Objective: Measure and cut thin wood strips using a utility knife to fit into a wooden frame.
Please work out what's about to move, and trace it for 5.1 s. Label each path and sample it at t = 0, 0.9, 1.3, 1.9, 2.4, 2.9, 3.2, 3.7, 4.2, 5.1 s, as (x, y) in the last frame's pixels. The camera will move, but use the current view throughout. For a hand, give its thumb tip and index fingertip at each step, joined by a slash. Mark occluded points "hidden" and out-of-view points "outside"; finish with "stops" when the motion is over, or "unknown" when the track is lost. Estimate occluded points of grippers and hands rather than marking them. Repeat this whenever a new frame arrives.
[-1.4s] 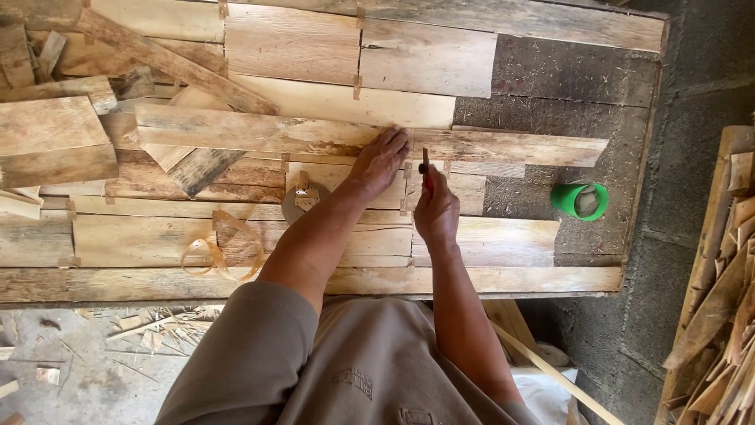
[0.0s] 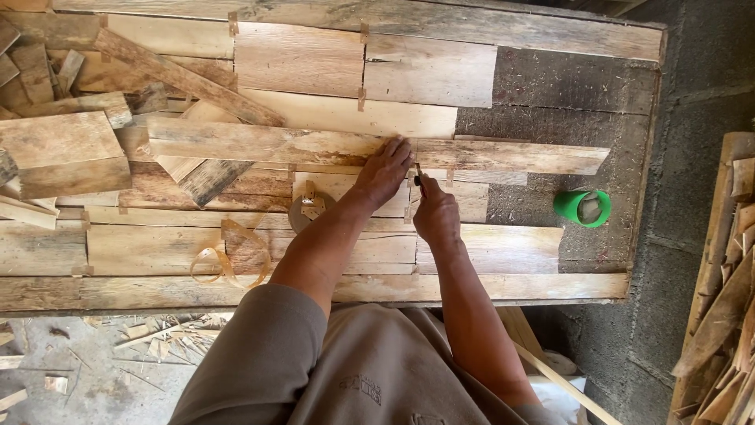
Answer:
red utility knife: (420, 181) (427, 250) stops
long thin wood strip: (285, 145) (281, 144) (276, 144) (277, 149) (282, 145) (247, 148) (271, 158) (202, 117) (267, 123) (278, 135)
shorter mottled wood strip: hidden hidden hidden hidden hidden hidden (517, 169) (544, 142) (451, 157) outside
left hand: (397, 166)/(411, 152) (393, 171)/(405, 153) (393, 173)/(401, 155) (394, 176)/(402, 149) (394, 175)/(403, 153) (382, 176)/(398, 154) (407, 178)/(414, 155) (375, 168)/(387, 151) (394, 207)/(421, 163) outside
right hand: (424, 193)/(423, 178) (492, 186)/(497, 164) (533, 156)/(521, 138) (538, 164)/(526, 152) (542, 177)/(534, 145) (552, 190)/(555, 154) (539, 182)/(546, 148) (551, 180)/(581, 141) (462, 205)/(491, 166) (429, 217)/(454, 189)

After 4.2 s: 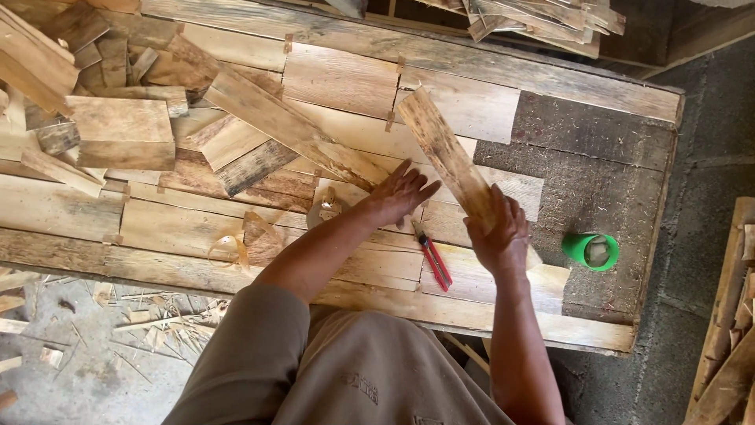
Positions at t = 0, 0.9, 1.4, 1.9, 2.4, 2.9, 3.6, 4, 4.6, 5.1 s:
long thin wood strip: (301, 133) (310, 140) (310, 140) (310, 140) (308, 137) (339, 171) (416, 220) (462, 180) (463, 265) (643, 245)
shorter mottled wood strip: (462, 175) outside hidden hidden hidden hidden hidden hidden hidden hidden
left hand: (405, 219)/(435, 180) outside/(259, 7) unknown
right hand: (470, 221)/(499, 187) (437, 225)/(463, 198) (422, 284)/(442, 262) (385, 211)/(399, 173) (390, 209)/(399, 176) (395, 251)/(396, 232) (444, 285)/(433, 270) (470, 283)/(475, 265) (499, 328)/(524, 285) (599, 290)/(623, 282)

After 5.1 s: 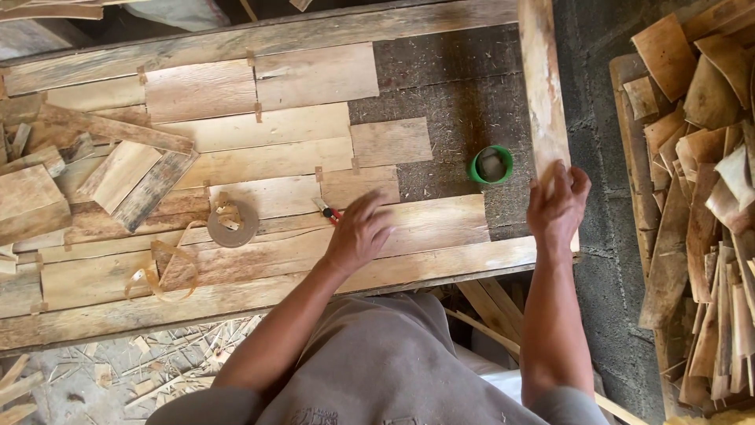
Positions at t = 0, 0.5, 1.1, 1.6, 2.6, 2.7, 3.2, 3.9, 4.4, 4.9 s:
long thin wood strip: (546, 112) (533, 126) (529, 125) (523, 134) (517, 141) (517, 140) (518, 143) (519, 135) (517, 135) (513, 128)
left hand: (393, 227)/(388, 212) (368, 277)/(365, 266) (368, 279)/(365, 266) (363, 282)/(368, 262) (356, 284)/(362, 260) stops
right hand: (534, 180)/(555, 162) (523, 176)/(540, 164) (513, 178)/(539, 164) (541, 202)/(547, 187) (506, 203)/(538, 179) (506, 204)/(539, 180) (508, 211)/(542, 197) (503, 175)/(514, 156) (505, 177)/(520, 157) (503, 167)/(522, 154)

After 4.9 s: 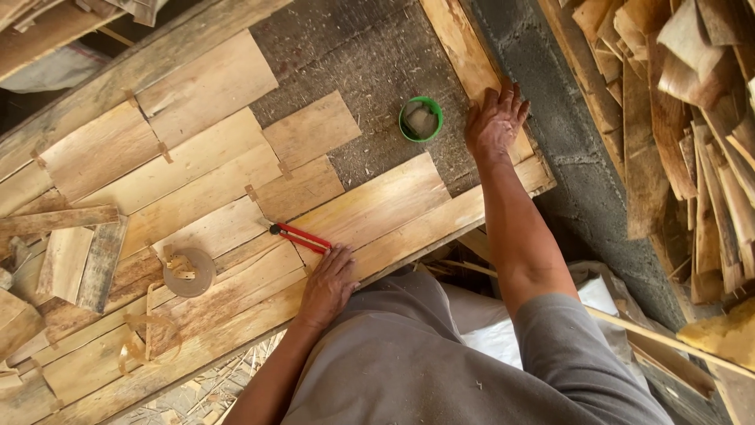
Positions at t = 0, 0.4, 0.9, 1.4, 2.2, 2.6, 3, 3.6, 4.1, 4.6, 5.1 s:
long thin wood strip: (468, 61) (464, 54) (469, 54) (468, 51) (470, 45) (468, 48) (469, 50) (469, 57) (463, 42) (464, 47) (453, 52)
left hand: (356, 283)/(353, 257) (352, 211)/(350, 193) (369, 33)/(383, 9) outside outside outside outside outside outside outside (346, 118)/(345, 88)
right hand: (474, 105)/(492, 81) (460, 82)/(471, 52) (463, 87)/(477, 61) (464, 86)/(476, 59) (460, 82)/(476, 62) (456, 82)/(474, 60) (459, 82)/(475, 64) (458, 83)/(473, 67) (461, 80)/(479, 54) (459, 85)/(477, 60) (444, 97)/(464, 69)

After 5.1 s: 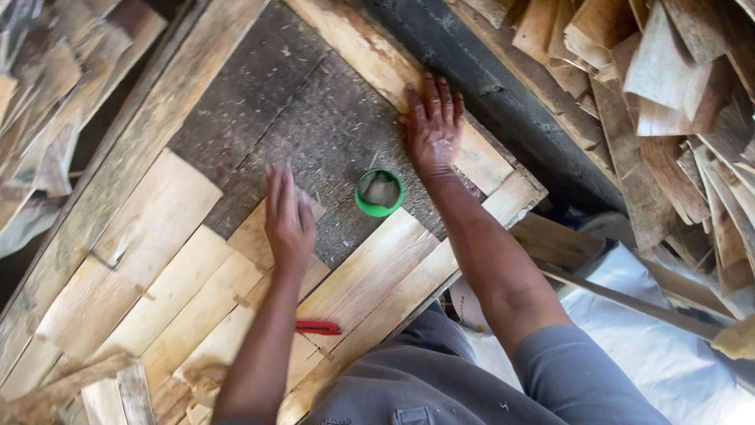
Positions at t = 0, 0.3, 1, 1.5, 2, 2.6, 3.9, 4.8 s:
red utility knife: (315, 327) (315, 327) (315, 327) (324, 345) (509, 249) (508, 200) (512, 231) (494, 247)
long thin wood strip: (389, 71) (420, 93) (437, 146) stops
left hand: (299, 197)/(286, 170) (287, 350)/(271, 335) (274, 406)/(252, 398) (284, 381)/(264, 369) (401, 357)/(399, 333) (398, 355)/(408, 323) (395, 347)/(408, 322) (396, 346)/(407, 320)
right hand: (399, 117)/(409, 82) (415, 122)/(426, 89) (335, 342)/(344, 336) (343, 350)/(342, 343) (490, 267)/(524, 243) (491, 219)/(521, 198) (510, 243)/(529, 210) (488, 250)/(511, 220)

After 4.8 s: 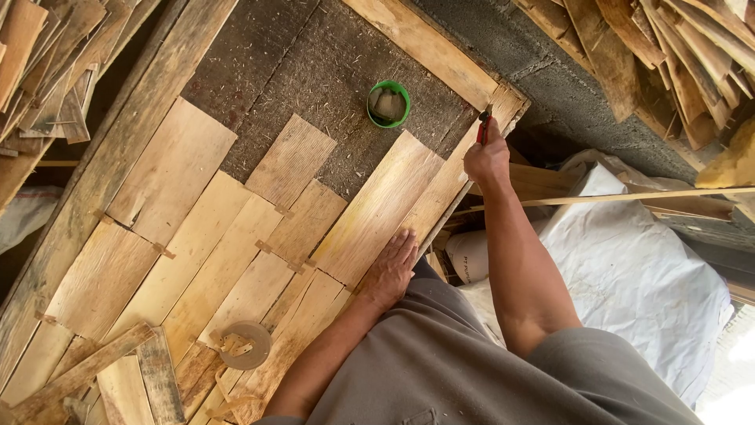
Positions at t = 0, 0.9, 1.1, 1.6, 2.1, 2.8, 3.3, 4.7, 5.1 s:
red utility knife: (485, 125) (469, 140) (472, 143) (386, 214) stops
long thin wood strip: (416, 38) (416, 38) (416, 38) (416, 38) (416, 38) (405, 10) (391, 5) (367, 2) (419, 11)
left hand: (410, 267)/(417, 237) (410, 267)/(416, 236) (408, 268)/(416, 240) (419, 266)/(422, 243) (421, 272)/(425, 241) (423, 275)/(428, 245) (442, 281)/(444, 260) (449, 285)/(453, 268) (445, 287)/(451, 268)
right hand: (482, 149)/(498, 120) (456, 156)/(474, 130) (461, 162)/(478, 145) (396, 216)/(399, 216) (512, 112)/(513, 111) (418, 40)/(416, 19) outside outside outside

